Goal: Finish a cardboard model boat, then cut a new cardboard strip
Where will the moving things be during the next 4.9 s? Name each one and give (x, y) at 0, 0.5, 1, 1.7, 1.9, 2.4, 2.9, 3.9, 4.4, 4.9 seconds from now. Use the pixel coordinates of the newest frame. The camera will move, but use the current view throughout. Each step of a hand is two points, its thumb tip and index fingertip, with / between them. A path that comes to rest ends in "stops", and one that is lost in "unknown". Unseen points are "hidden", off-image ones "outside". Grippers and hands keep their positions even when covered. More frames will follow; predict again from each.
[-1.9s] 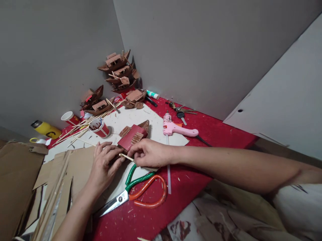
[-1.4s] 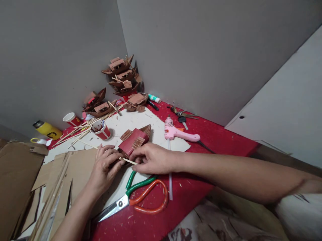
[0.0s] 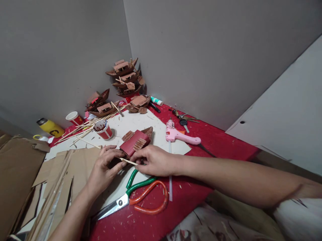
wooden stick oar with cardboard blade: (133, 163) (133, 163) (132, 163) (132, 164) (133, 164) (133, 165) (131, 164) (114, 158) (122, 151) (122, 150)
pink hot glue gun: (177, 135) (177, 135) (177, 135) (177, 135) (177, 135) (177, 135) (177, 135) (178, 133) (183, 129) (199, 158)
left hand: (125, 162)/(126, 159) (122, 164)/(122, 156) (114, 162)/(116, 151) (117, 162)/(116, 164) (119, 164)/(117, 157) (122, 164)/(125, 154) (103, 158)/(105, 167) (91, 154)/(94, 155) (100, 162)/(101, 158) (104, 163)/(104, 160)
right hand: (139, 167)/(130, 166) (140, 166)/(130, 166) (138, 168)/(131, 166) (140, 167)/(130, 165) (140, 168)/(130, 167) (139, 168)/(131, 168) (139, 168)/(132, 167) (184, 137)/(183, 134) (191, 135)/(189, 126) (184, 178)/(169, 168)

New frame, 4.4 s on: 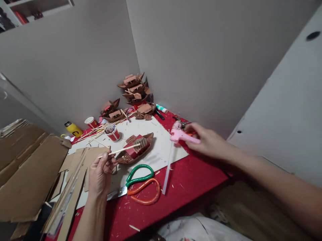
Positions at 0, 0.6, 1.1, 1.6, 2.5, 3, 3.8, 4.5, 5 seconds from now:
pink hot glue gun: (180, 135) (181, 157) (151, 166) (148, 166) (149, 165) (148, 166) (146, 168) (166, 153) (176, 134)
left hand: (108, 154)/(109, 153) (111, 155)/(111, 154) (109, 157)/(112, 155) (112, 159)/(113, 153) (111, 160)/(112, 154) (112, 160)/(114, 155) (113, 160)/(113, 156) (107, 158)/(109, 155) (107, 155)/(107, 151)
right hand: (186, 140)/(186, 133) (166, 170)/(158, 163) (141, 174)/(150, 176) (139, 174)/(151, 175) (138, 175)/(140, 174) unknown

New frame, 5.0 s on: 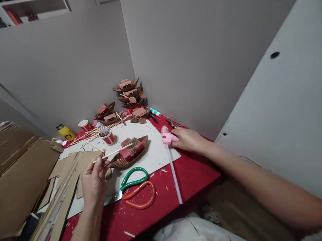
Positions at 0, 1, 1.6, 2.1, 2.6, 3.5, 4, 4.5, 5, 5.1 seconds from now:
wooden stick oar with cardboard blade: (116, 151) (131, 161) (130, 163) (131, 164) (132, 164) (132, 166) (133, 164) (130, 164) stops
left hand: (101, 158)/(101, 155) (104, 158)/(105, 154) (119, 166)/(118, 160) (121, 165)/(120, 159) (121, 163)/(122, 161) (121, 164)/(122, 158) (121, 164)/(122, 162) stops
right hand: (167, 143)/(171, 139) (137, 163)/(136, 164) (133, 166)/(133, 164) (133, 166)/(132, 165) (133, 165)/(132, 163) (131, 166)/(131, 165) stops

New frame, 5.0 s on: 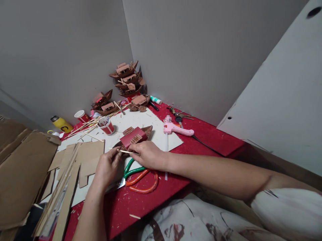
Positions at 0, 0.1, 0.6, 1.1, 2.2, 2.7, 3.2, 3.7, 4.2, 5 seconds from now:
left hand: (122, 153)/(125, 149) (122, 153)/(125, 150) (123, 153)/(124, 149) (118, 152)/(114, 143) (123, 154)/(124, 154) (123, 154)/(124, 152) (114, 151)/(117, 152) (112, 150)/(114, 153) (117, 149)/(118, 151) (114, 148)/(114, 154)
right hand: (131, 154)/(131, 154) (131, 154)/(131, 155) (131, 154)/(131, 153) (132, 155)/(130, 153) (131, 156)/(125, 157) (131, 153)/(125, 152) (132, 155)/(128, 154) (130, 153)/(131, 159) (135, 158)/(132, 158) (128, 161)/(130, 166)

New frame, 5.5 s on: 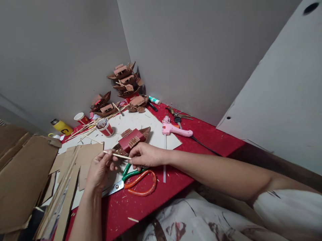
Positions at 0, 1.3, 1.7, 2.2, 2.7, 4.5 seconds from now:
wooden stick oar with cardboard blade: (127, 158) (129, 156) (129, 157) (129, 157) (129, 157) (121, 171)
pink hot glue gun: (172, 129) (172, 129) (172, 129) (172, 129) (172, 129) (175, 141)
left hand: (113, 151)/(115, 152) (117, 151)/(118, 153) (116, 150)/(120, 154) (120, 151)/(121, 154) (121, 152)/(122, 154) (109, 158)/(109, 155)
right hand: (130, 163)/(132, 167) (134, 161)/(137, 167) (133, 161)/(137, 167) (133, 160)/(136, 166) (132, 161)/(134, 166) (168, 149)/(159, 141)

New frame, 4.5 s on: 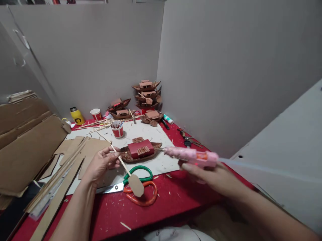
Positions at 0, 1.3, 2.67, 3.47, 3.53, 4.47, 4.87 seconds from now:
wooden stick oar with cardboard blade: (127, 170) (134, 179) (133, 178) (134, 181) (134, 182) (128, 179) (119, 175)
pink hot glue gun: (191, 157) (153, 170) hidden (154, 172) (154, 172) (158, 156) (165, 150)
left hand: (120, 154)/(119, 151) (123, 155)/(124, 159) (124, 154)/(125, 162) (126, 154)/(126, 159) (126, 155)/(126, 160) (118, 151)/(118, 156) (108, 152)/(105, 158)
right hand: (183, 162)/(172, 153) (147, 177)/(149, 176) unknown

